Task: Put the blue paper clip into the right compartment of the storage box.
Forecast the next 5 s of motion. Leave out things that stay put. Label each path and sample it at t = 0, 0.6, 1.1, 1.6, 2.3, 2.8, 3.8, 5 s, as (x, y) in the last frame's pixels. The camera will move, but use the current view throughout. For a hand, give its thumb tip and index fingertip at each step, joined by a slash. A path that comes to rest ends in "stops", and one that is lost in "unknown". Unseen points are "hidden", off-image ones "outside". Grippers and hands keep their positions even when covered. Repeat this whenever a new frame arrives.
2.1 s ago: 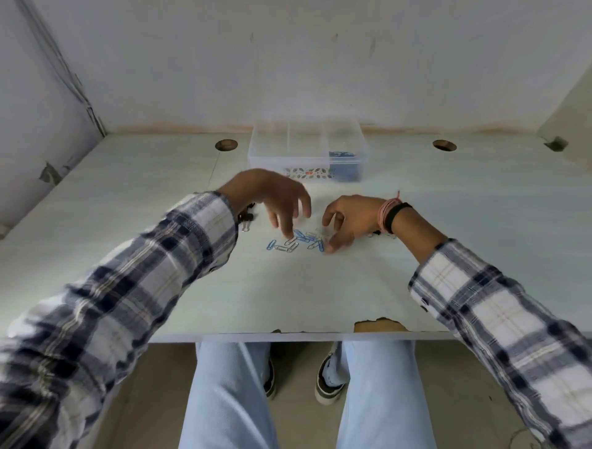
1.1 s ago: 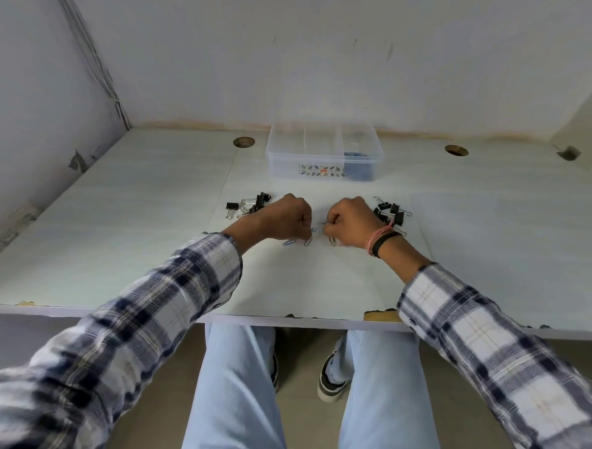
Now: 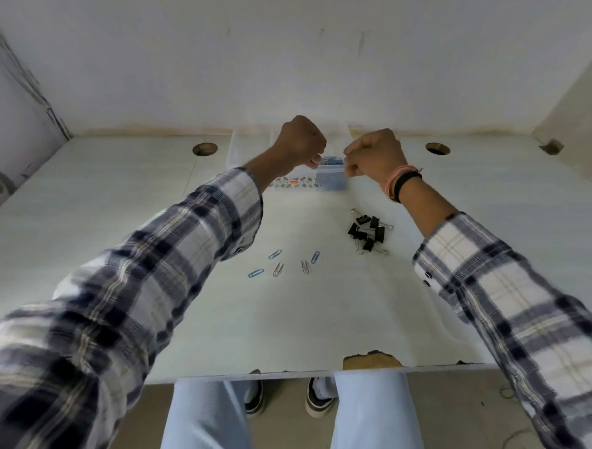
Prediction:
blue paper clip: (275, 255) (275, 255) (275, 255) (275, 255) hidden hidden hidden (288, 202)
blue paper clip: (315, 256) (315, 256) (315, 256) (315, 256) (318, 245) (319, 235) (297, 250) (353, 193)
left hand: (315, 148)/(317, 152) (278, 261)/(272, 251) (278, 260)/(269, 258) (273, 231)/(267, 248) (271, 262)/(258, 264) (270, 262)/(267, 247) (258, 260)/(244, 259) (297, 187)/(301, 198)
right hand: (350, 165)/(346, 162) (306, 263)/(308, 257) (304, 260)/(307, 264) (316, 251)/(323, 252) (307, 248)/(319, 263) (311, 239)/(302, 242) (273, 278)/(274, 273) (348, 194)/(332, 196)

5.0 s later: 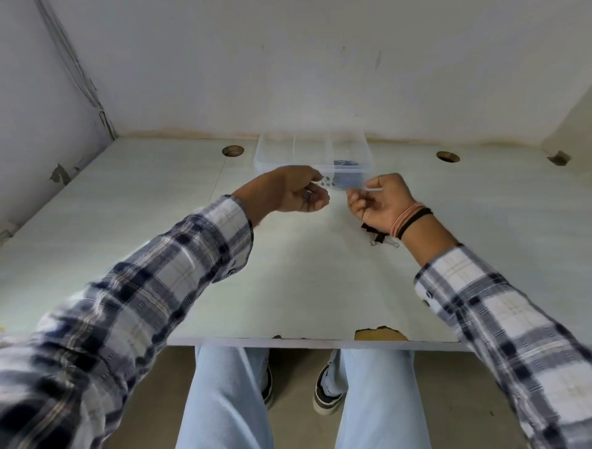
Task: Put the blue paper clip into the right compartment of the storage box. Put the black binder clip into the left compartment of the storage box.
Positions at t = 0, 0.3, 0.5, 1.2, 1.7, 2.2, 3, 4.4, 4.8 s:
blue paper clip: (308, 196) (334, 144) hidden hidden hidden hidden hidden hidden hidden
blue paper clip: (367, 191) (382, 150) (376, 144) hidden hidden hidden hidden hidden hidden
bunch of black binder clips: (235, 218) (235, 218) (235, 218) (235, 218) (235, 218) (254, 222) (288, 232) (294, 237) (289, 228)
bunch of black binder clips: (377, 234) (377, 234) (377, 234) (377, 234) (377, 234) (358, 215) (329, 223) (338, 224) (341, 223)
left hand: (317, 182)/(321, 192) (341, 119)/(341, 146) (345, 113)/(341, 145) (336, 130)/(341, 146) (340, 214)/(337, 219) (276, 200)/(276, 206) (273, 228)/(288, 222) (305, 252)/(296, 237) (292, 242)/(287, 236)
right hand: (363, 189)/(349, 190) (385, 125)/(369, 143) (379, 115)/(372, 137) (385, 154)/(378, 156) (393, 211)/(391, 217) (365, 214)/(362, 218) (339, 223)/(332, 229) (335, 235)/(334, 227) (343, 223)/(339, 218)

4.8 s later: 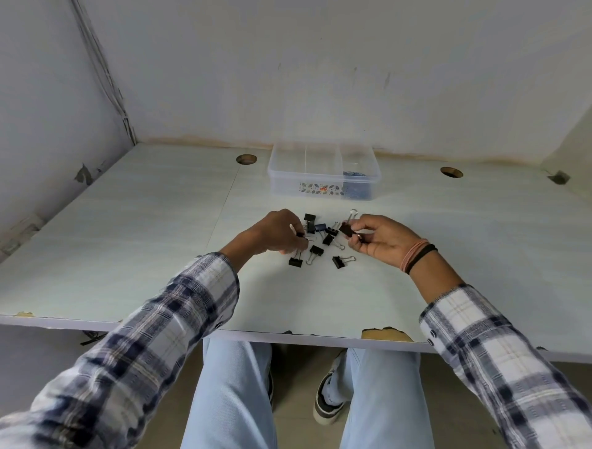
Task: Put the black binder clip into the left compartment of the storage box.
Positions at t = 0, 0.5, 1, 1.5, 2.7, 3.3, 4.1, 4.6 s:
bunch of black binder clips: (299, 233) (309, 181) (321, 177) stops
bunch of black binder clips: (350, 230) (350, 184) (327, 177) stops
few black binder clips: (310, 222) (310, 222) (310, 222) (311, 220) (298, 211) (320, 168) hidden hidden
few black binder clips: (327, 230) (327, 230) (327, 230) (326, 230) (347, 206) (328, 168) hidden hidden
black binder clip: (328, 240) (328, 240) (328, 240) (328, 240) (328, 240) (328, 240) (332, 249) (345, 234)
black binder clip: (339, 262) (339, 262) (339, 262) (339, 262) (339, 262) (339, 262) (346, 258) (350, 256)
left hand: (302, 246)/(297, 240) (313, 183)/(318, 178) (316, 152)/(319, 149) (317, 236)/(319, 211) (301, 213)/(300, 210) (323, 150)/(322, 152) (314, 266)/(320, 251) (313, 242)/(306, 242)
right hand: (352, 230)/(347, 224) (354, 165)/(339, 175) (342, 136)/(339, 151) (325, 229)/(330, 214) (340, 204)/(339, 193) (339, 144)/(334, 143) (332, 262)/(329, 248) (334, 244)/(345, 246)

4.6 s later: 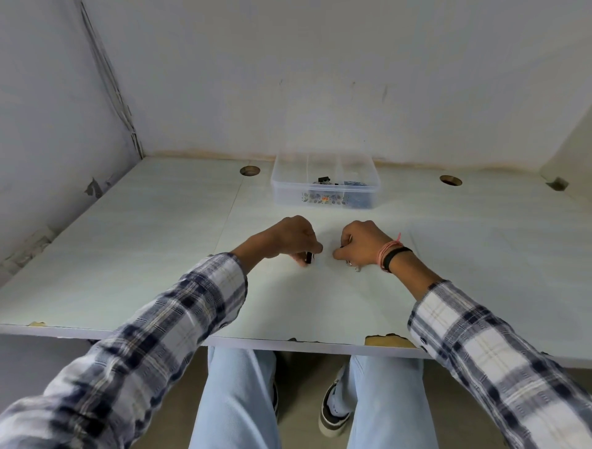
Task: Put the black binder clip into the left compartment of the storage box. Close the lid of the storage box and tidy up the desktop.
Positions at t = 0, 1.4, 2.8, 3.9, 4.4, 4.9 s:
clear plastic storage box: (325, 181) (326, 180) (330, 252) stops
translucent plastic lid: (495, 266) (495, 266) (495, 266) (327, 184) (323, 184) (329, 225)
left hand: (316, 250)/(309, 251) (288, 174)/(275, 182) (248, 253)/(254, 250) (308, 206)/(313, 201) (234, 175)/(279, 202) (257, 221)/(253, 231)
right hand: (336, 252)/(347, 253) (379, 185)/(381, 183) (435, 285)/(440, 295) (373, 221)/(414, 196) (414, 215)/(411, 204) (402, 229)/(409, 239)

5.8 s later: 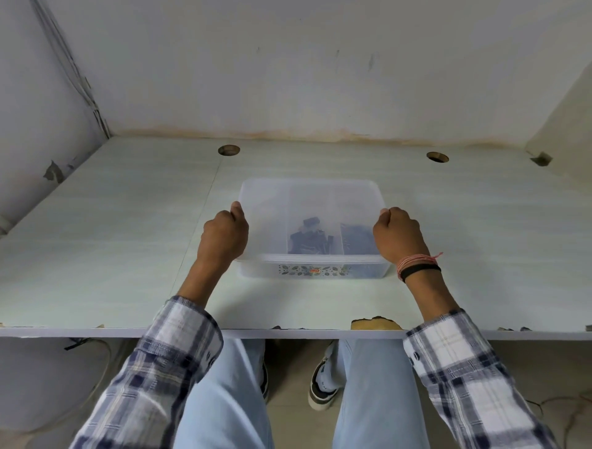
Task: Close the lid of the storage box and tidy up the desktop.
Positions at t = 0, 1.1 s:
left hand: (235, 204)/(231, 223) (310, 212)/(293, 194)
right hand: (387, 211)/(384, 223) (320, 216)/(331, 197)

